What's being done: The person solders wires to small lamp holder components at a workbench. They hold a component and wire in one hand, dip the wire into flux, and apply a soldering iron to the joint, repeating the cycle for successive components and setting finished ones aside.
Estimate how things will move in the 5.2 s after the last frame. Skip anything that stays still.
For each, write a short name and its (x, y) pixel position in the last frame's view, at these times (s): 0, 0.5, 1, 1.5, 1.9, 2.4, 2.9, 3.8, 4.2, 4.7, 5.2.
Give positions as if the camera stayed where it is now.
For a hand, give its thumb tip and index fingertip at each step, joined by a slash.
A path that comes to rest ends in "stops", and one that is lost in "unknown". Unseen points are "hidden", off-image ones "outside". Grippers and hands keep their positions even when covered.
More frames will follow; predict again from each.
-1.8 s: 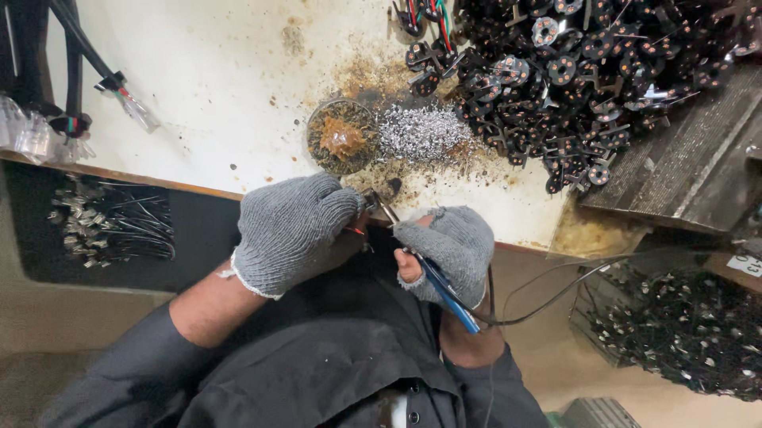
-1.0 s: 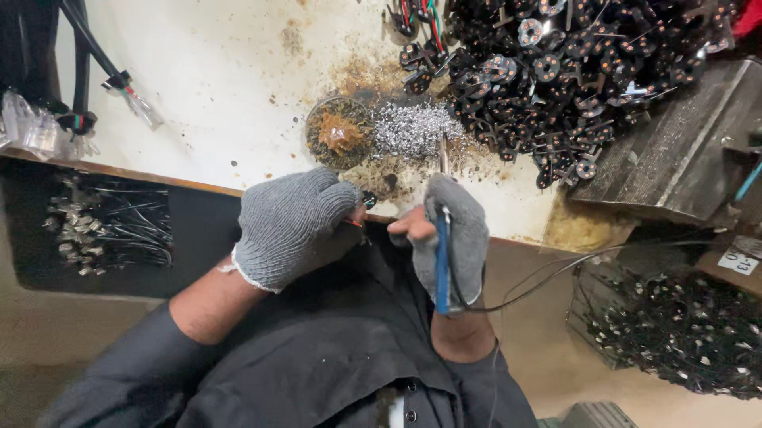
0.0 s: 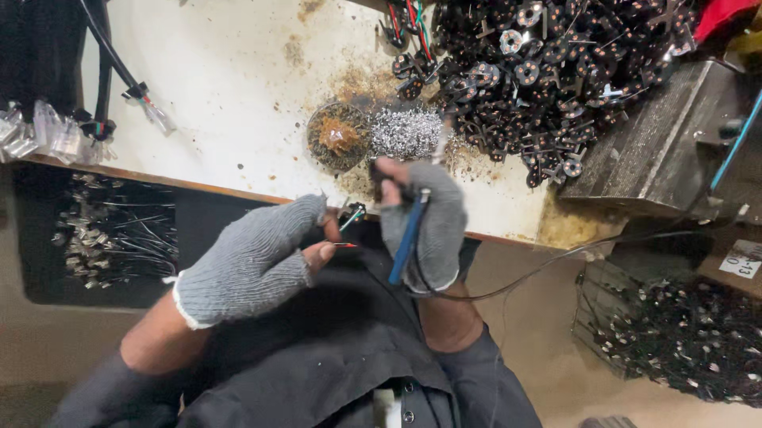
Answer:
blue-handled soldering iron: (419, 212) (440, 232) (439, 227) (438, 230) (437, 239) (466, 221) (449, 217) (446, 219) (438, 240) (407, 227) (409, 227)
black cable with red, green and white wires: (333, 235) (364, 221) (363, 212) (363, 219) (351, 225) (269, 169) (274, 129) (272, 134) (330, 254) (345, 209) (355, 204)
round black lamp holder: (356, 212) (383, 199) (383, 188) (380, 185) (372, 183) (282, 104) (293, 75) (294, 88) (370, 217) (361, 209) (365, 202)
left hand: (329, 250)/(328, 235) (363, 229)/(359, 218) (361, 221)/(358, 214) (355, 236)/(355, 222) (356, 241)/(347, 229) (301, 180)/(281, 184) (306, 145)/(287, 135) (302, 139)/(284, 143) (351, 281)/(334, 264) (345, 238)/(332, 223) (351, 223)/(339, 211)
right hand: (385, 187)/(397, 173) (373, 234)/(405, 218) (376, 238)/(433, 209) (378, 233)/(434, 208) (378, 249)/(431, 213) (404, 204)/(454, 198) (399, 200)/(451, 196) (393, 205)/(446, 199) (371, 248)/(392, 212) (362, 218)/(366, 198) (367, 215)/(376, 197)

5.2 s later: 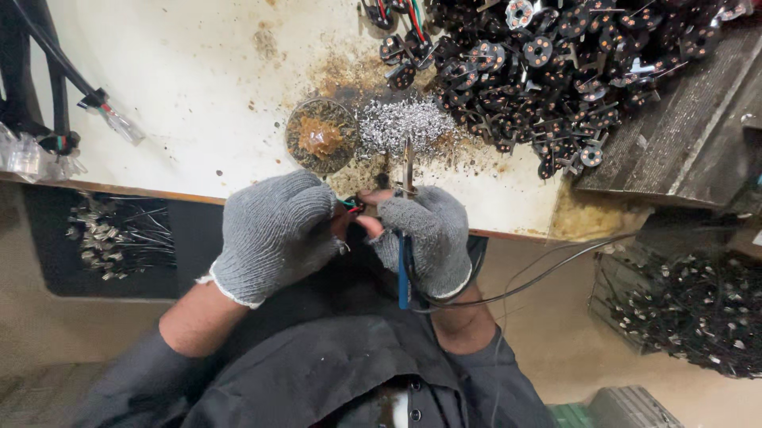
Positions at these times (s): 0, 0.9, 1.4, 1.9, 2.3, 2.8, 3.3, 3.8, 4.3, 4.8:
blue-handled soldering iron: (405, 232) (424, 254) (421, 273) (423, 270) (425, 266) (426, 270) (421, 274) (420, 275) (425, 274) (467, 235)
left hand: (343, 228)/(328, 217) (347, 217)/(329, 221) (350, 212)/(330, 215) (349, 219)/(330, 217) stops
right hand: (359, 220)/(368, 201) (377, 273)/(397, 217) (393, 257)/(392, 241) (396, 256)/(393, 238) (397, 255)/(398, 235) (399, 262)/(399, 241) (392, 261)/(392, 247) (390, 264)/(390, 247) (399, 263)/(400, 245) (438, 233)/(461, 184)

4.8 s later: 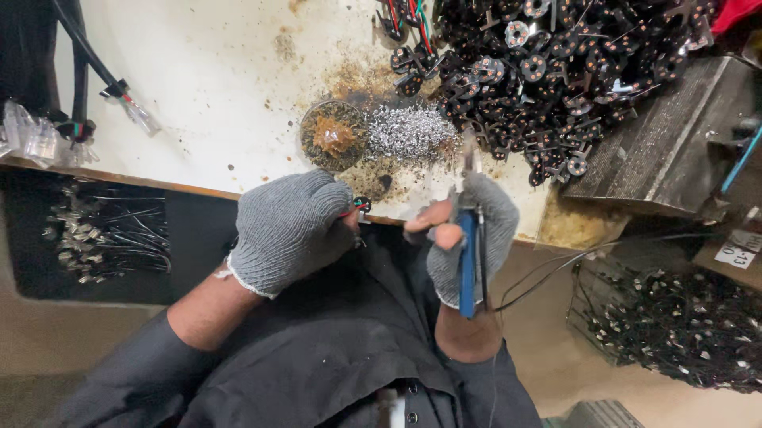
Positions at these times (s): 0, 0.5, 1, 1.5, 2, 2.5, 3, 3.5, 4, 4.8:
blue-handled soldering iron: (468, 232) (439, 90) (457, 111) (433, 229) (431, 222) (422, 228) (408, 224) (428, 226) (410, 241) (424, 226)
round black lamp holder: hidden hidden hidden hidden hidden hidden (386, 184) (392, 192) (399, 197) (390, 191)
left hand: (352, 216)/(337, 218) (352, 212)/(338, 210) (354, 210)/(338, 212) (355, 213)/(338, 216) (355, 214)/(341, 211) (357, 212)/(337, 215) (351, 215)/(341, 210) (355, 218)/(338, 215) (349, 217)/(336, 215) (394, 47)/outside
right hand: (442, 228)/(462, 186) (402, 74)/(446, 27) (420, 91)/(467, 58) (387, 213)/(409, 199) (382, 213)/(398, 198) (380, 216)/(388, 208) (386, 208)/(384, 200) (385, 202)/(401, 196) (375, 221)/(374, 213) (401, 205)/(411, 206)

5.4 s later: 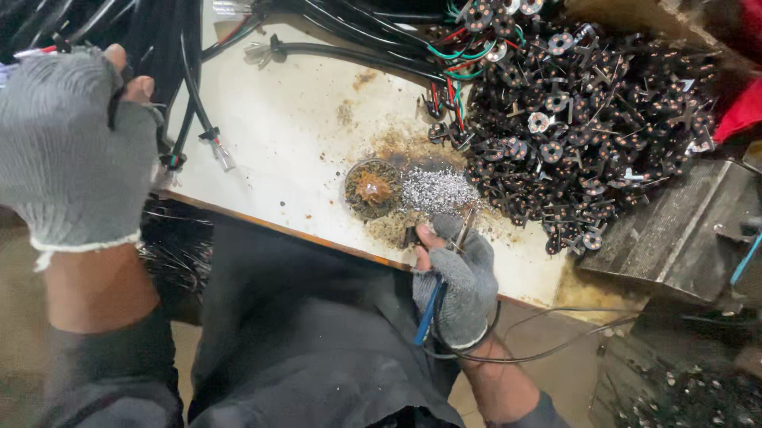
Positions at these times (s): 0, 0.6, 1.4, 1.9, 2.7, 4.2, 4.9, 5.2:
blue-handled soldering iron: (443, 278) (442, 278) (450, 329) (457, 318) (452, 331) (451, 275) (426, 278) (441, 300)
black cable with red, green and white wires: (119, 89) (139, 219) (375, 311) (369, 328) (369, 299) (325, 194) (345, 259) (361, 255)
round black lamp holder: (411, 237) (409, 238) (407, 245) (407, 245) (407, 245) (409, 239) (380, 247) (379, 246)
left hand: (143, 109)/(128, 92) (203, 176)/(200, 155) (368, 320)/(366, 303) (363, 341)/(361, 328) (367, 315)/(361, 297) (350, 201)/(331, 200) (347, 273)/(347, 257) (360, 276)/(356, 250)
right hand: (423, 250)/(424, 230) (406, 256)/(426, 241) (390, 311)/(395, 301) (397, 304)/(419, 292) (395, 314)/(418, 305) (407, 259)/(425, 245) (374, 266)/(403, 246) (408, 318)/(420, 274)

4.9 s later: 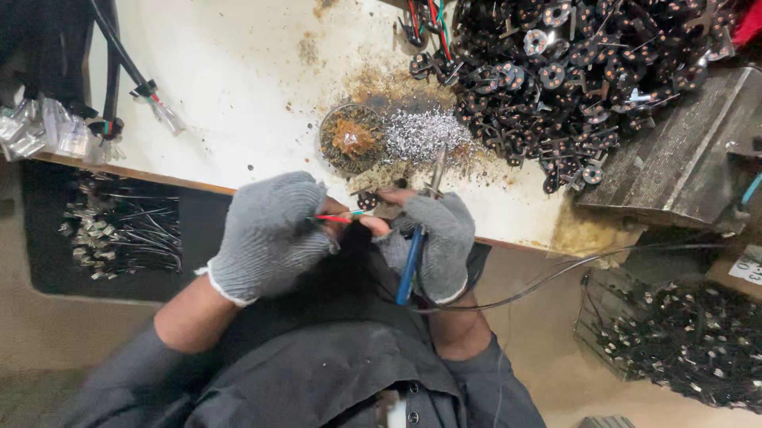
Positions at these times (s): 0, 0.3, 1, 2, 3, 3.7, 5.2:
blue-handled soldering iron: (421, 228) (439, 249) (424, 267) (414, 268) (424, 266) (415, 268) (423, 225)
black cable with red, green and white wires: (331, 218) (349, 211) (358, 214) stops
left hand: (336, 232)/(333, 214) (350, 234)/(343, 207) (358, 234)/(343, 213) (356, 233)/(344, 211) (356, 229)/(345, 206) (356, 226)/(346, 207) (357, 219)/(344, 208)
right hand: (364, 221)/(393, 196) (408, 272)/(414, 225) (400, 265)/(405, 234) (389, 261)/(389, 244) (403, 261)/(406, 247) (390, 262)/(391, 246) (378, 213)/(388, 200)

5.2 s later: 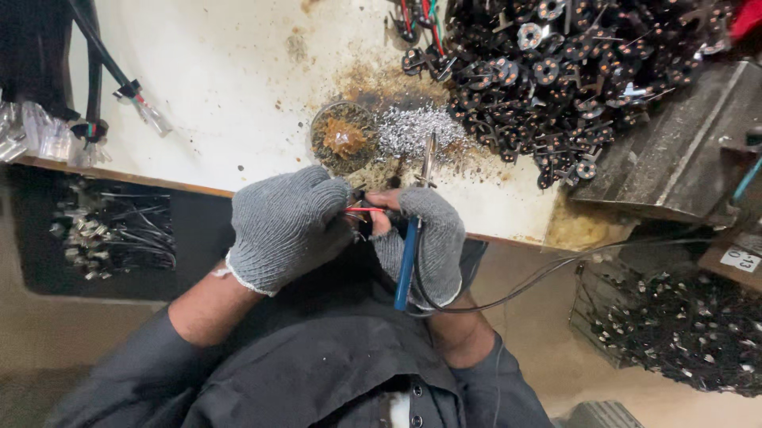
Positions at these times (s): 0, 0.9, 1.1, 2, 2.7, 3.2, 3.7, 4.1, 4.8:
blue-handled soldering iron: (416, 224) (443, 235) (443, 233) (449, 240) (445, 237) (445, 237) (446, 236) (477, 211) (460, 211)
black cable with red, green and white wires: (354, 209) (366, 214) (378, 215) (361, 227) (365, 225) (364, 226) (364, 226) (260, 139) (286, 123)
round black lamp holder: (361, 204) (385, 195) (388, 199) (383, 192) (377, 185) (378, 188) (371, 182) (265, 75) (292, 75)
left hand: (350, 217)/(336, 207) (369, 225)/(358, 215) (374, 222)/(364, 217) (377, 241)/(366, 228) (376, 238)/(365, 228) (377, 239)/(364, 228) (373, 240)/(359, 229) (300, 138)/(276, 151) (316, 136)/(294, 133)
right hand: (370, 212)/(380, 199) (383, 240)/(436, 205) (378, 233)/(433, 208) (391, 238)/(448, 215) (388, 238)/(440, 213) (398, 228)/(443, 210) (388, 238)/(442, 216) (420, 200)/(480, 190) (407, 205)/(453, 184)

